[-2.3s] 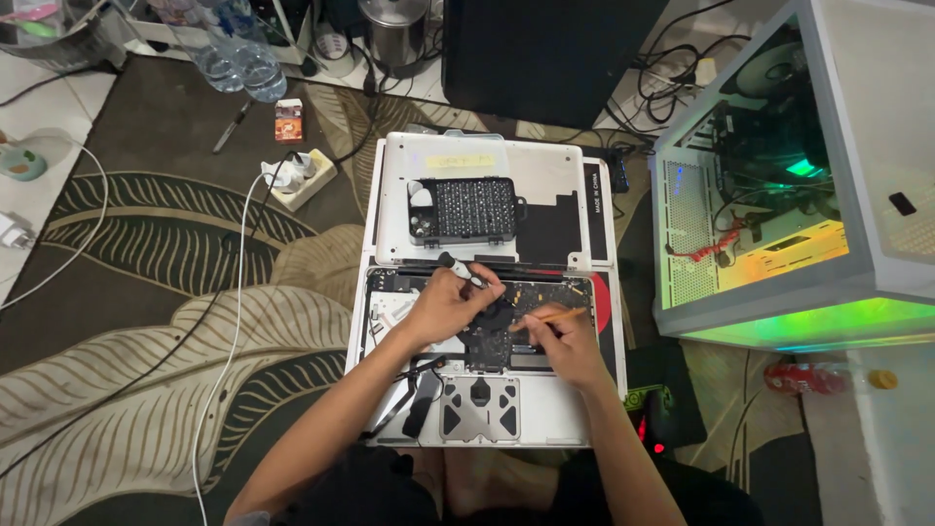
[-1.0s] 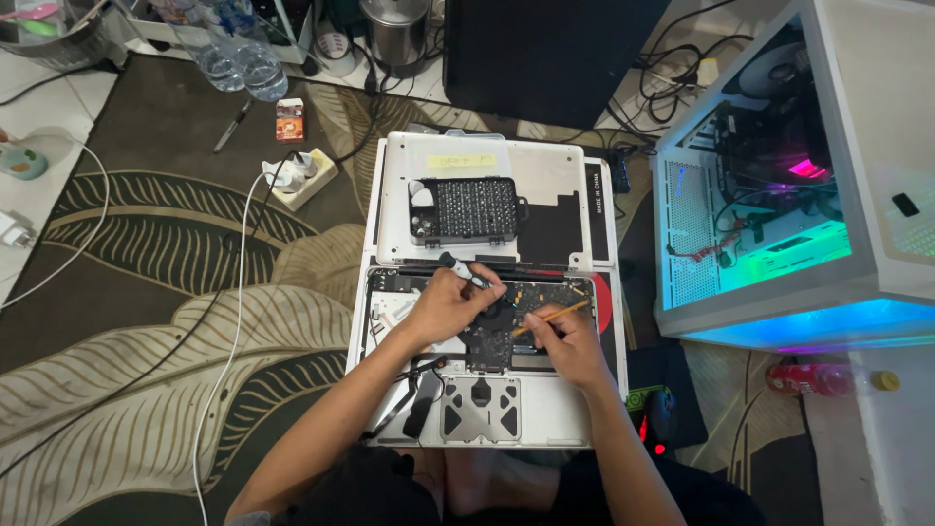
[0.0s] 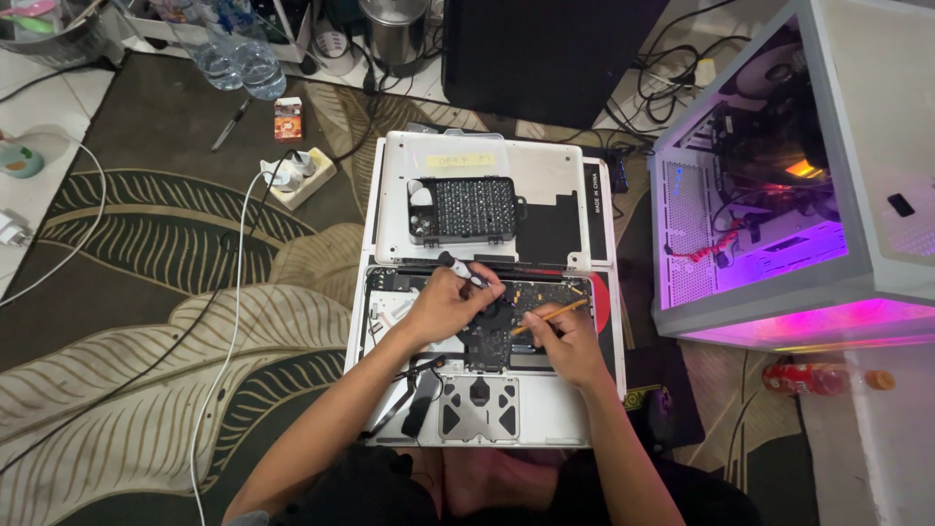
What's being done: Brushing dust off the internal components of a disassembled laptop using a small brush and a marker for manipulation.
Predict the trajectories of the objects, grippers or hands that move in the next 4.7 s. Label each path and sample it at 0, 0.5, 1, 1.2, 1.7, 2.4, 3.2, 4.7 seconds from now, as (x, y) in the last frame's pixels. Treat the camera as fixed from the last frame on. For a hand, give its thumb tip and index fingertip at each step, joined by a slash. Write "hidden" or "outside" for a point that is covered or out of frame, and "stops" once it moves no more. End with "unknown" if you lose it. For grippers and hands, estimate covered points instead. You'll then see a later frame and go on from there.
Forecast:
right hand: (527, 318)/(527, 335) (533, 316)/(528, 329) (531, 314)/(526, 330) (540, 307)/(533, 326) (535, 306)/(531, 322) (537, 304)/(533, 317) (532, 308)/(526, 311) (538, 298)/(534, 318)

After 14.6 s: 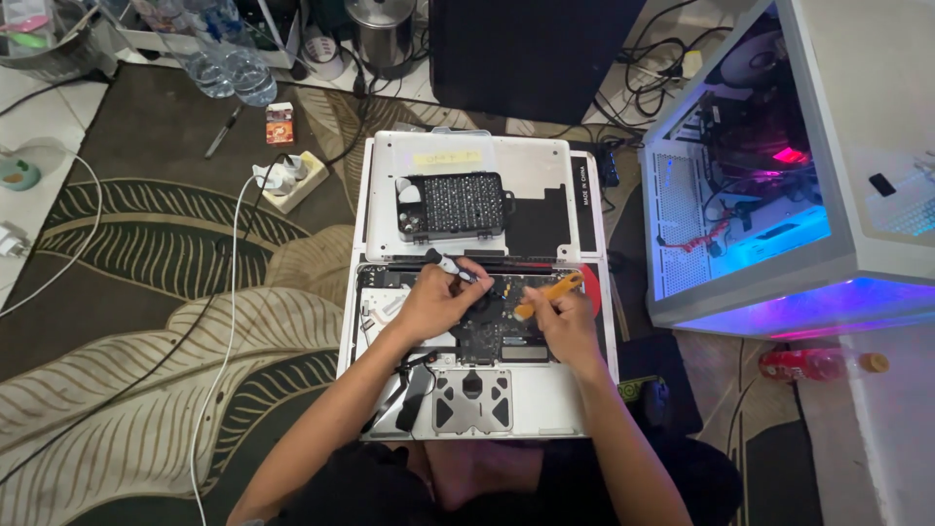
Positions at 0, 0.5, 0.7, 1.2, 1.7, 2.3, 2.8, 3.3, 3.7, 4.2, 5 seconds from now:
right hand: (530, 294)/(524, 311) (523, 300)/(523, 321) (528, 293)/(528, 321) (528, 299)/(525, 320) (524, 296)/(529, 331) (529, 290)/(526, 316) (522, 299)/(527, 331) (519, 310)/(523, 335) (519, 305)/(519, 324) stops

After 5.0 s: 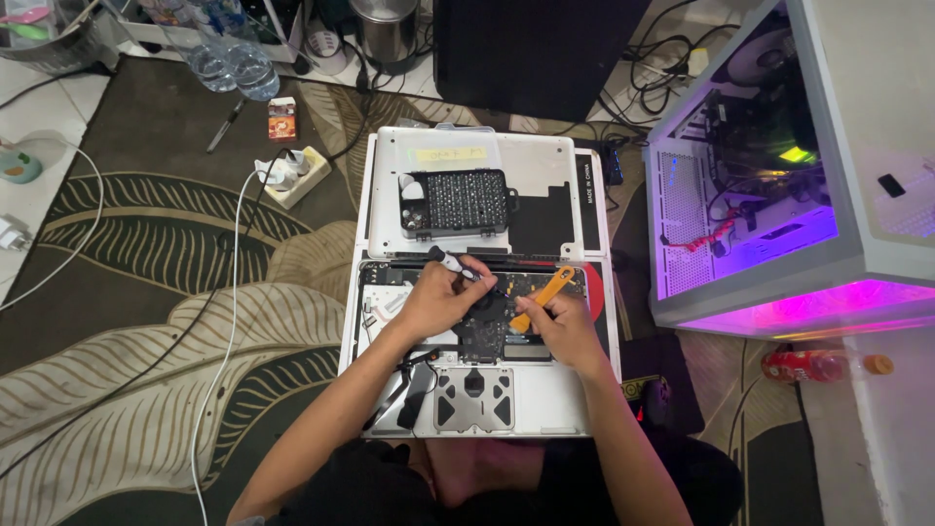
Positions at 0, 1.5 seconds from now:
black and white marker-like tool: (453, 263) (464, 280)

